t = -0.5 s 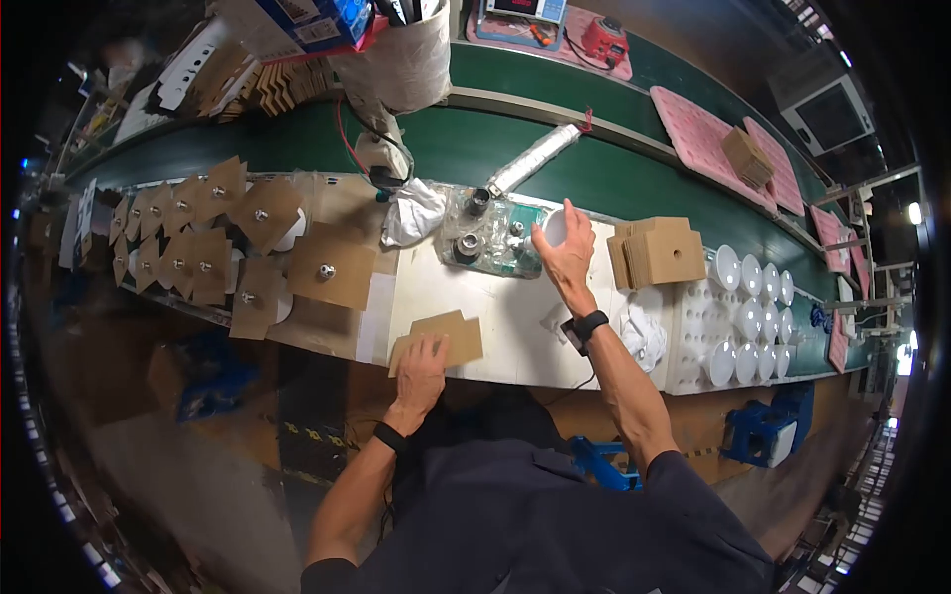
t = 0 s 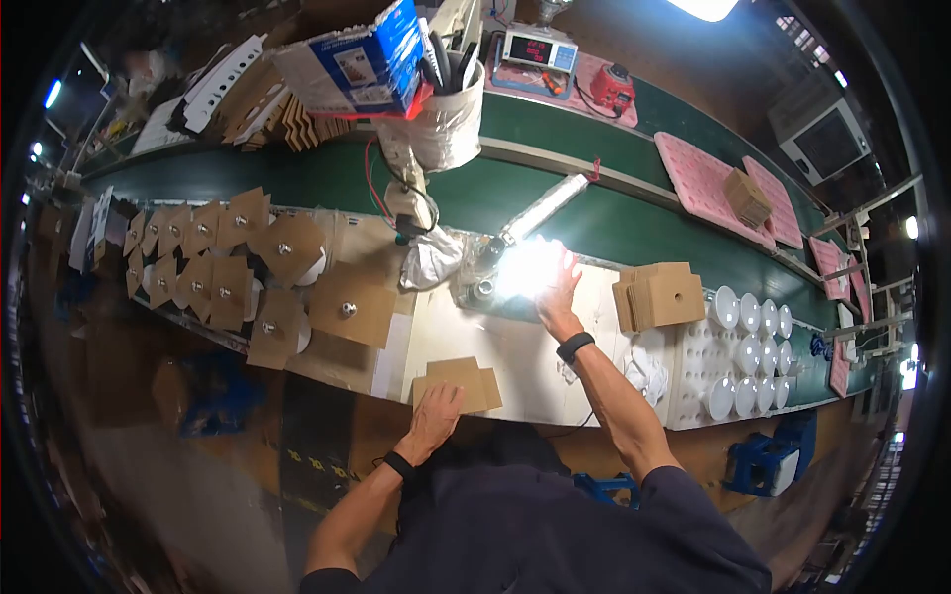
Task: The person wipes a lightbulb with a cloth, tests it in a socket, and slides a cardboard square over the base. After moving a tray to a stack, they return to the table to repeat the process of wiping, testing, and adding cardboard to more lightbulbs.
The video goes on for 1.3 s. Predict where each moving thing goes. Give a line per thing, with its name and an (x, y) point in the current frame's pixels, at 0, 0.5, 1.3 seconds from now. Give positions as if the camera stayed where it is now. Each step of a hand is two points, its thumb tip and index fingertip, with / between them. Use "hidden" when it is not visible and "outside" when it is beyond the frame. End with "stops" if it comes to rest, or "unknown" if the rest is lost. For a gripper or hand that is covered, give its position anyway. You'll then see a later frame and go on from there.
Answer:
white lightbulb: (535, 267) (538, 266) (438, 388)
brown cardboard square: (458, 386) (471, 373) (369, 373)
left hand: (454, 412)/(459, 387) (461, 399)/(468, 375) (375, 401)/(368, 379)
right hand: (514, 275)/(542, 239) (513, 275)/(539, 239) (439, 366)/(437, 335)

